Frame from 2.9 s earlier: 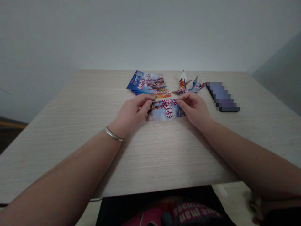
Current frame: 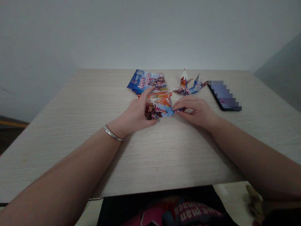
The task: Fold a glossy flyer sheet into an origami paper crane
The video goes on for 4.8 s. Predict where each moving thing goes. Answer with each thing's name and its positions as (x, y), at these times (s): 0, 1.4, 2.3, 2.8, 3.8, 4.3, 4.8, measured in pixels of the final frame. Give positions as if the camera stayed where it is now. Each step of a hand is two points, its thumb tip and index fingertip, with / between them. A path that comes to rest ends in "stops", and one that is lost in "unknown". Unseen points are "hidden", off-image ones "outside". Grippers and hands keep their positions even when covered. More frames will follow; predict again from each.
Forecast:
right hand: (176, 112)/(172, 113) (171, 112)/(169, 99) (170, 109)/(169, 99) (166, 113)/(167, 102) (166, 111)/(170, 111) (165, 113)/(168, 107) (168, 102)/(169, 102)

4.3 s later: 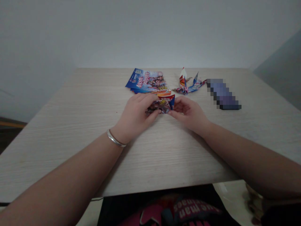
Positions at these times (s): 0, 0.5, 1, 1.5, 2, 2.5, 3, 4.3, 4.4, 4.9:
colorful glossy flyer sheet: (163, 105) (161, 102) (161, 122) (168, 123) (170, 123) (171, 123) (173, 114) (176, 112) stops
left hand: (159, 110)/(159, 105) (161, 111)/(159, 90) (162, 105)/(159, 99) (163, 109)/(159, 101) (162, 104)/(161, 103) (162, 108)/(161, 109) (163, 104)/(160, 104) (163, 109)/(167, 103) (162, 109)/(167, 104) (162, 110)/(164, 108)
right hand: (167, 114)/(169, 107) (170, 102)/(170, 102) (165, 110)/(164, 112) (166, 106)/(167, 107) (167, 108)/(166, 106) (166, 108)/(165, 105) (170, 103)/(171, 100) (176, 101)/(171, 100) (175, 102)/(170, 101) (174, 104)/(169, 104)

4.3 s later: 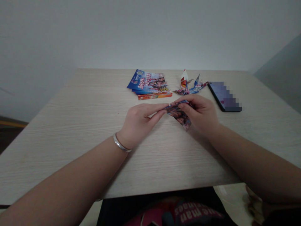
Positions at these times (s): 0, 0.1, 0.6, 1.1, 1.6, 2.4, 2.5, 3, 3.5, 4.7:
colorful glossy flyer sheet: (178, 115) (178, 115) (178, 117) (178, 120) (177, 121) (174, 119) (173, 117) (171, 113) (171, 111) (168, 115)
left hand: (165, 112)/(169, 106) (165, 112)/(169, 107) (164, 113)/(166, 111) (167, 114)/(163, 115) (164, 113)/(164, 115) (165, 111)/(164, 116) (165, 111)/(164, 116) (166, 112)/(164, 116) (167, 113)/(166, 115) (160, 112)/(163, 105)
right hand: (178, 104)/(173, 103) (177, 105)/(172, 103) (176, 107)/(171, 107) (174, 109)/(173, 110) (174, 109)/(174, 111) (172, 112)/(170, 112) (172, 111)/(170, 112) (174, 113)/(173, 115) (173, 114)/(171, 116) (177, 109)/(175, 107)

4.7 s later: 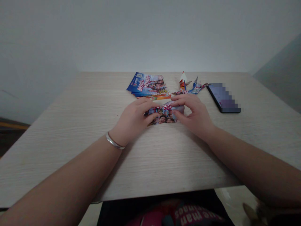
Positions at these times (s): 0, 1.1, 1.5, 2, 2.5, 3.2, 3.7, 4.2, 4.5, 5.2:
colorful glossy flyer sheet: (165, 116) (167, 108) (167, 105) (161, 101) (167, 116) (164, 112) (165, 112) (166, 114) (166, 113) (170, 117)
left hand: (157, 113)/(161, 106) (154, 109)/(157, 105) (154, 109)/(158, 96) (150, 107)/(139, 77) (155, 117)/(159, 119) (161, 124)/(160, 126) (163, 128)/(166, 124) (160, 127)/(162, 123) (159, 122)/(157, 120) (165, 122)/(162, 122)
right hand: (174, 110)/(171, 108) (176, 104)/(177, 97) (181, 102)/(182, 90) (180, 109)/(180, 96) (176, 121)/(171, 124) (173, 120)/(171, 120) (171, 111)/(175, 93) (171, 114)/(171, 110) (175, 113)/(174, 110) (172, 116)/(173, 116)

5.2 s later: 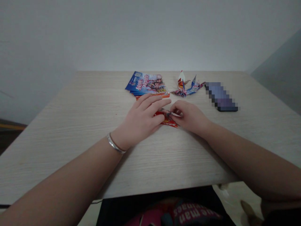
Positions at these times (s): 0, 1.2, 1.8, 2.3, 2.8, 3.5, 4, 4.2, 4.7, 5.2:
colorful glossy flyer sheet: (168, 117) (164, 109) (163, 116) (176, 98) (166, 110) (168, 111) (165, 111) stops
left hand: (163, 122)/(161, 122) (161, 116)/(159, 113) (162, 115)/(161, 104) (160, 112)/(159, 94) (163, 115)/(165, 113) (163, 117)/(163, 116) (160, 116)/(160, 118) stops
right hand: (170, 116)/(171, 116) (169, 111)/(172, 108) (168, 111)/(170, 111) (184, 97)/(183, 96) (170, 112)/(168, 112) (167, 114)/(166, 115) (168, 117)/(168, 118) (170, 115)/(169, 116) (169, 115)/(171, 118) (167, 115)/(168, 118)

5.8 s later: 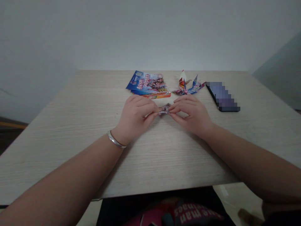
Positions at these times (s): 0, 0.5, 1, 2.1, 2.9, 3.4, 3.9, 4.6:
colorful glossy flyer sheet: (165, 110) (165, 108) (165, 109) (167, 103) (164, 106) (162, 106) (164, 111) (165, 112)
left hand: (158, 111)/(158, 115) (159, 111)/(157, 114) (156, 108)/(157, 108) (154, 108)/(155, 101) (155, 111)/(157, 103) (159, 115)/(159, 102) (153, 116)/(159, 100) (154, 119)/(157, 112)
right hand: (170, 113)/(171, 116) (171, 111)/(171, 114) (172, 110)/(172, 104) (179, 104)/(182, 90) (172, 113)/(167, 107) (169, 115)/(166, 113) (175, 112)/(171, 113) (172, 116)/(173, 111)

